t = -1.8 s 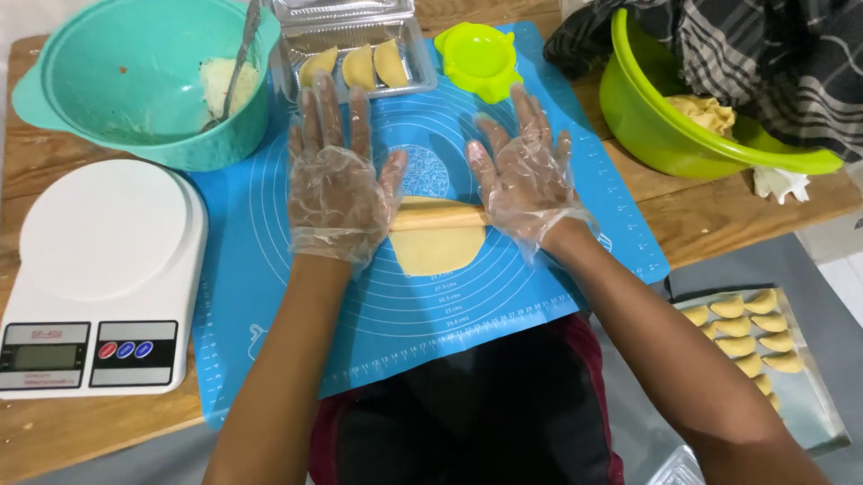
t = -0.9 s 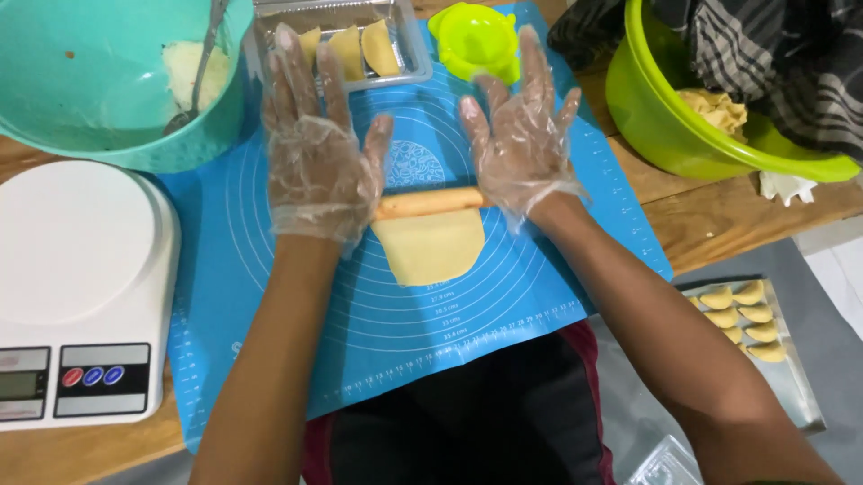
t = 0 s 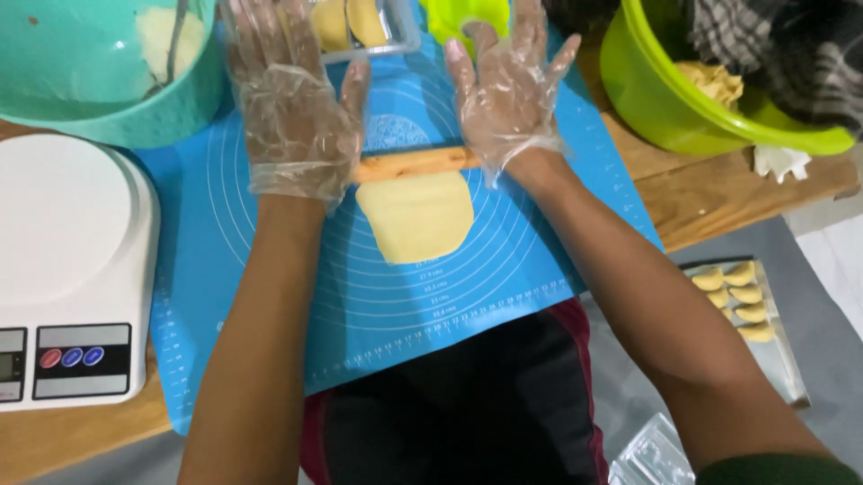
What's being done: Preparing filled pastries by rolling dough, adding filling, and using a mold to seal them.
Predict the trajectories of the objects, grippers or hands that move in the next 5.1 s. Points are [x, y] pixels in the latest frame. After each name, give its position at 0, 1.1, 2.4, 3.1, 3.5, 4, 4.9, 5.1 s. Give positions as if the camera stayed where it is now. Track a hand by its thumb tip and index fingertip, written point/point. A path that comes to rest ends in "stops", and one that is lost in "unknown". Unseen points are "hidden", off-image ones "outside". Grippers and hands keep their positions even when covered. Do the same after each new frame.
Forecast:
wooden rolling pin: [411, 163] [408, 150] [402, 140] [405, 139] [394, 135] [442, 221] [419, 166] [419, 159]
left hand: [359, 55]/outside [351, 36]/outside [345, 10]/outside [352, 150]/[347, 100] [343, 153]/[337, 109] [407, 195]/[368, 130] [368, 73]/[297, 21] [362, 61]/[291, 9]
right hand: [454, 45]/[470, 29] [451, 23]/outside [432, 12]/outside [442, 112]/[448, 109] [437, 138]/[463, 127] [463, 168]/[477, 135] [459, 76]/[494, 4] [459, 66]/outside

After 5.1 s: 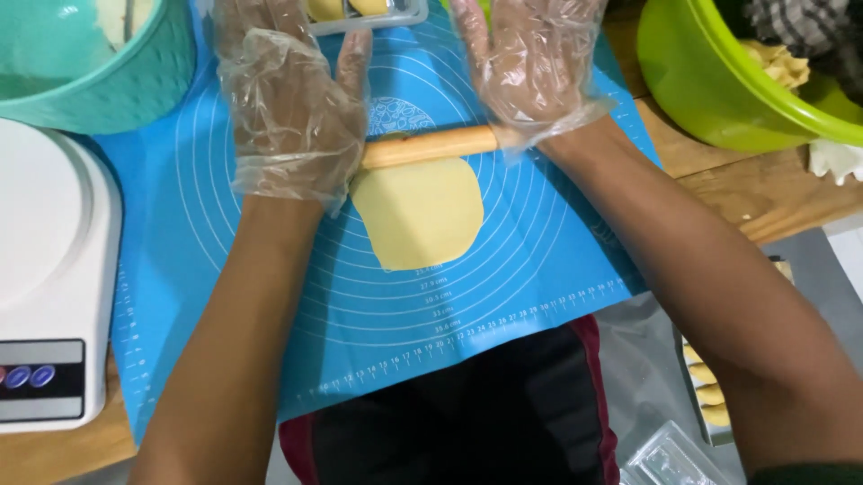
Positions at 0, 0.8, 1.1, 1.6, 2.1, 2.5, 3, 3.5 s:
wooden rolling pin: [421, 147] [405, 116] [410, 136] [427, 224] [411, 127] [410, 197] [422, 191] [429, 228]
left hand: [355, 29]/outside [382, 35]/outside [379, 75]/outside [385, 171]/[314, 88] [370, 64]/outside [381, 206]/[336, 131] [381, 95]/[321, 12] [387, 185]/[336, 105]
right hand: [470, 38]/outside [426, 26]/outside [437, 72]/[446, 36] [467, 172]/[476, 86] [436, 8]/outside [444, 158]/[445, 93] [456, 61]/[469, 8] [457, 128]/[468, 71]

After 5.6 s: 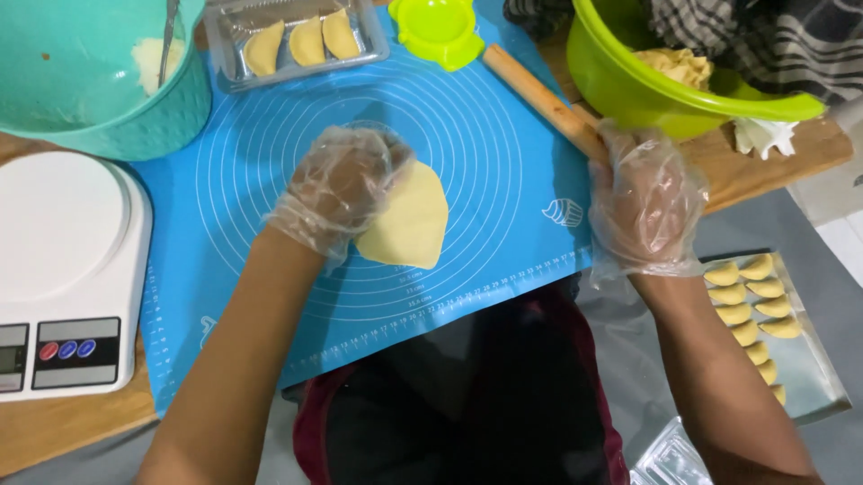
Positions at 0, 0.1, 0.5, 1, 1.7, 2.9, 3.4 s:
wooden rolling pin: [569, 125] [566, 126] [574, 136] [574, 136] [574, 136] [568, 131] [422, 222]
flat sheet of dough: [402, 216] [403, 215] [404, 217] [396, 224] [412, 250] [382, 223] [399, 235]
left hand: [399, 158]/[394, 164] [406, 167]/[422, 160] [405, 160]/[401, 166] [373, 167]/[383, 173] [347, 212]/[355, 203] [498, 254]/[455, 185] [381, 170]/[362, 129]
right hand: [599, 158]/[609, 128] [579, 152]/[585, 123] [459, 188]/[461, 160] [422, 224]/[425, 215] [444, 243]/[426, 218] [560, 146]/[574, 107] [479, 233]/[457, 221]

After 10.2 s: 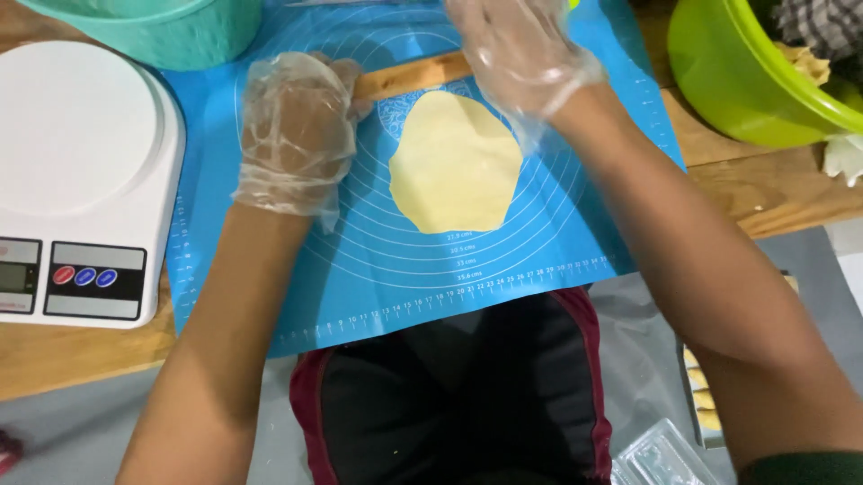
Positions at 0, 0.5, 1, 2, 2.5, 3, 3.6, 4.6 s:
wooden rolling pin: [409, 77] [467, 199] [475, 140] [468, 91] [468, 149] [470, 180] [471, 104] [457, 78]
flat sheet of dough: [454, 164] [461, 163] [461, 176] [456, 179] [465, 189] [473, 202] [460, 169] [456, 169]
left hand: [359, 93]/[343, 100] [436, 197]/[429, 150] [483, 59]/outside [470, 18]/[426, 5] [447, 88]/outside [428, 166]/[411, 95] outside [413, 78]/[404, 61]
right hand: [488, 18]/[469, 27] [546, 160]/[546, 104] [571, 107]/[587, 25] unknown

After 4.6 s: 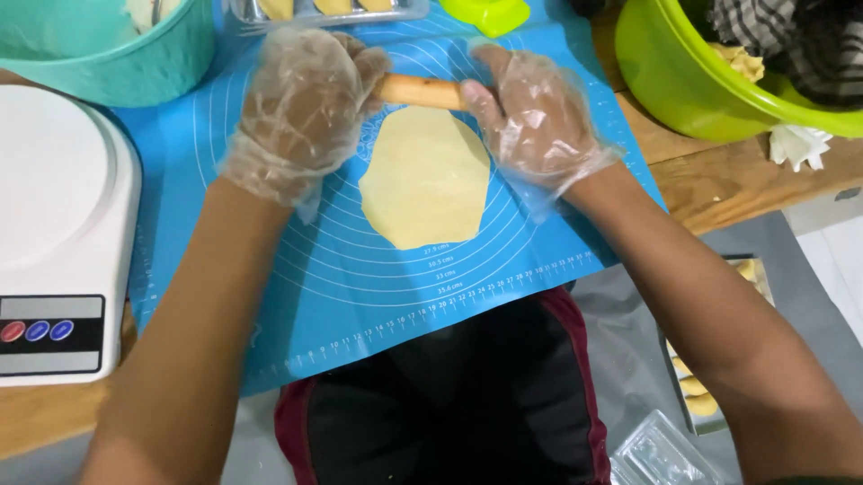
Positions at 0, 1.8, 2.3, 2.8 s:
wooden rolling pin: [418, 92] [467, 257] [459, 206] [441, 157]
left hand: [376, 95]/[365, 79] [453, 307]/[426, 234] [426, 181]/[394, 176] [397, 91]/[359, 33]
right hand: [460, 89]/[472, 50] [558, 239]/[565, 196] [518, 147]/[529, 78] [498, 46]/[505, 68]

